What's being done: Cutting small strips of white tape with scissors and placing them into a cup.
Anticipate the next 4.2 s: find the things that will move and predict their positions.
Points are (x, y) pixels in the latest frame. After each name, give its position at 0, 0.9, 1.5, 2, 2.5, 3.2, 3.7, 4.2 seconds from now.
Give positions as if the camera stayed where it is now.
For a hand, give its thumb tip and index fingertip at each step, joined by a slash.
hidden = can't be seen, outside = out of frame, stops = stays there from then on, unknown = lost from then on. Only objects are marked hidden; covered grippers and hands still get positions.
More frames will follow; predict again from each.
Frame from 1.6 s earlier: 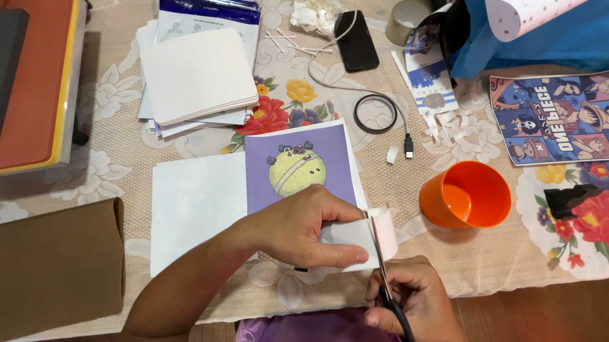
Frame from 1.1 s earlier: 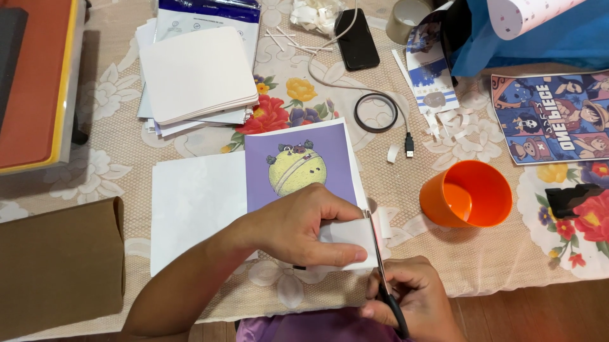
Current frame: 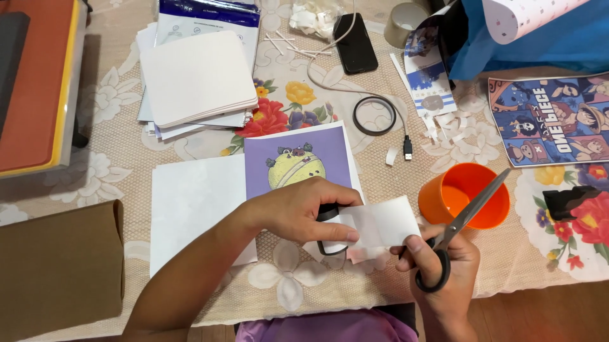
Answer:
black-handled scissors: (445, 237) (388, 276) (380, 266) (376, 265) (374, 264) (404, 257) (431, 238) (439, 245)
roll of white tape on black core: (333, 229) (326, 228) (325, 235) (323, 234) (320, 238) (323, 210) (345, 237) (351, 227)
left hand: (356, 237)/(357, 229) (359, 219)/(374, 194) (356, 230)/(376, 201) (354, 229)/(375, 201) (350, 237)/(379, 212) (349, 213)/(360, 177) (360, 273)/(388, 204) (350, 248)/(368, 204)
right hand: (412, 236)/(410, 249) (372, 312)/(369, 298) (359, 298)/(370, 289) (351, 290)/(368, 292) (350, 285)/(362, 281) (374, 267)/(380, 261) (384, 243)/(399, 230) (392, 243)/(411, 230)

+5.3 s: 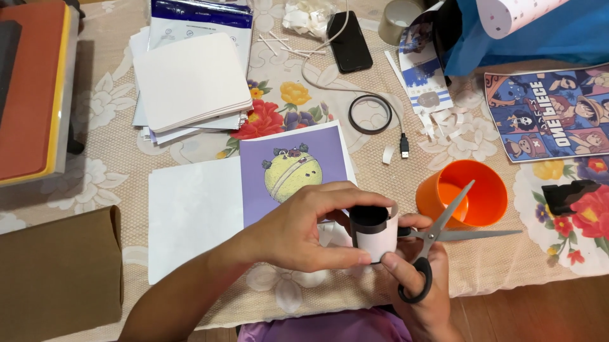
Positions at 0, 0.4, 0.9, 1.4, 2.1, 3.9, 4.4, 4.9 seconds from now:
black-handled scissors: (432, 235) (424, 229) (419, 227) (413, 230) (423, 271) hidden (419, 271) (463, 288)
roll of white tape on black core: (373, 234) (371, 237) (392, 271) (380, 236) (360, 221) (272, 3) stops
curled piece of white tape: hidden hidden hidden hidden hidden (326, 235) (318, 247) (327, 254)
left hand: (369, 260)/(393, 205) (369, 268)/(386, 207) (383, 271)/(395, 254) (374, 277)/(377, 203) (342, 250)/(377, 197) (290, 56)/(296, 3) (324, 265)/(319, 232) (310, 255)/(323, 245)
right hand: (387, 258)/(400, 222) (393, 252)/(392, 224) (408, 248)/(390, 224) (394, 246)/(379, 227) (395, 273)/(408, 270) unknown

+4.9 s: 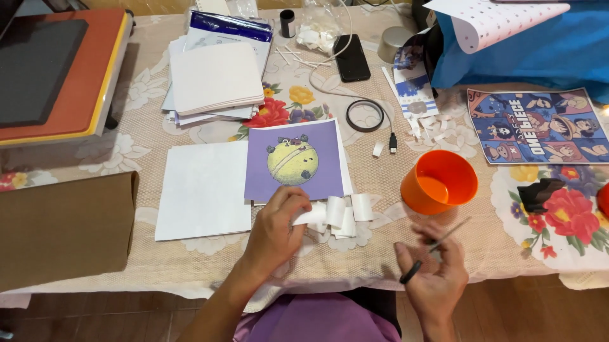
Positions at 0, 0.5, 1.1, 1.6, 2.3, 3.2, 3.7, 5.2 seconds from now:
black-handled scissors: (428, 252) (448, 201) (442, 229) (411, 210) (407, 207) (402, 208) (403, 208) (387, 224)
orange plastic cup: (440, 181) (428, 175) (401, 178) stops
curled piece of white tape: (310, 215) (323, 192) (404, 145) (407, 156) (402, 162) (397, 156) (402, 166) (403, 159)
left hand: (296, 219)/(308, 209) (315, 205)/(323, 184) (409, 152)/(407, 148) (412, 161)/(415, 153) (406, 166)/(404, 158) (404, 161)/(403, 154) (406, 172)/(405, 163) (411, 161)/(404, 162)
right hand: (399, 245)/(422, 228) (416, 195)/(458, 175) (399, 222)/(434, 196) (380, 223)/(390, 224) (380, 216)/(393, 225) (376, 220)/(384, 228) (375, 220)/(385, 229) (365, 235)/(392, 232)

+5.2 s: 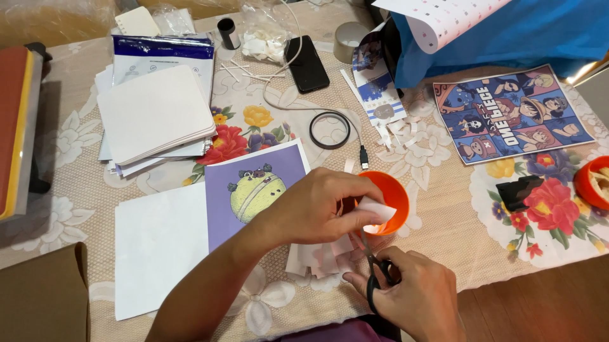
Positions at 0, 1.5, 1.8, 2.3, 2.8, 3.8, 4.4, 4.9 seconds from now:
black-handled scissors: (371, 259) (387, 255) (386, 251) (391, 252) (319, 258) (226, 287) (257, 273) (365, 258)
curled piece of white tape: (376, 210) (377, 205) (374, 208) (370, 208) (256, 214) (182, 262) (212, 249) (343, 222)
left hand: (385, 214)/(378, 209) (374, 216)/(368, 198) (373, 219)/(366, 202) (366, 219)/(359, 203) (257, 228)/(258, 213) (181, 271)/(184, 264) (212, 256)/(212, 252) (344, 230)/(338, 226)
right hand: (350, 275)/(378, 266) (364, 276)/(370, 266) (363, 271)/(369, 264) (368, 272)/(367, 256) (298, 288)/(307, 274) (204, 328)/(223, 303) (237, 305)/(256, 294) (340, 277)/(353, 277)

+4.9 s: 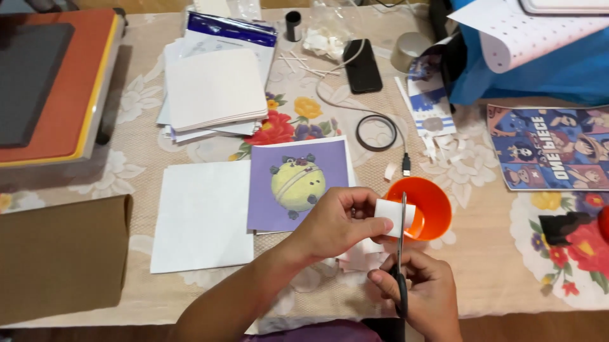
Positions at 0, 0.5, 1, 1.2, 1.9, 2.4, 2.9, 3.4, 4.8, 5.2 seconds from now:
black-handled scissors: (400, 258) (420, 261) (417, 253) (417, 251) (412, 246) (419, 257) (422, 259) (419, 253) (434, 275) (451, 261)
curled piece of white tape: (391, 218) (405, 206) (414, 213) (416, 214) (413, 207) (416, 205) (426, 216) (425, 213) hidden hidden
left hand: (391, 225)/(385, 220) (409, 214)/(401, 214) (418, 220)/(410, 218) (419, 221)/(412, 218) (417, 218)/(408, 212) (412, 214)/(412, 208) (423, 224)/(421, 224) (424, 224)/(421, 225) (376, 239)/(377, 238) (403, 258)/(407, 259)
right hand: (372, 272)/(384, 275) (398, 275)/(403, 277) (395, 267)/(404, 272) (394, 265)/(406, 274) (387, 260)/(399, 268) (397, 275)/(403, 274) (400, 273)/(406, 276) (394, 269)/(407, 278) (405, 285)/(408, 275) (433, 266)/(415, 258)

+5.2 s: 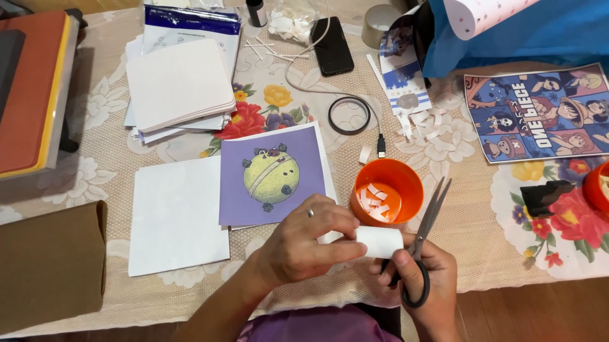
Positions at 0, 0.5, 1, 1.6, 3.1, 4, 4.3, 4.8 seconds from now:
black-handled scissors: (418, 243) (406, 245) (384, 259) (385, 252) stops
curled piece of white tape: (379, 241) (368, 240) (355, 200) (372, 211) (367, 203) (374, 208) (372, 209) (372, 213)
left hand: (356, 246)/(361, 245) (361, 257)/(373, 237) (363, 208)/(365, 198) (379, 214)/(378, 211) (378, 206)/(376, 203) (377, 214)/(383, 207) (375, 215)/(380, 209) (376, 216)/(379, 214)
right hand: (398, 250)/(384, 242) (374, 252)/(374, 256) (355, 277)/(364, 269) (357, 269)/(367, 264) (359, 265)/(373, 268) (360, 266)/(373, 269) stops

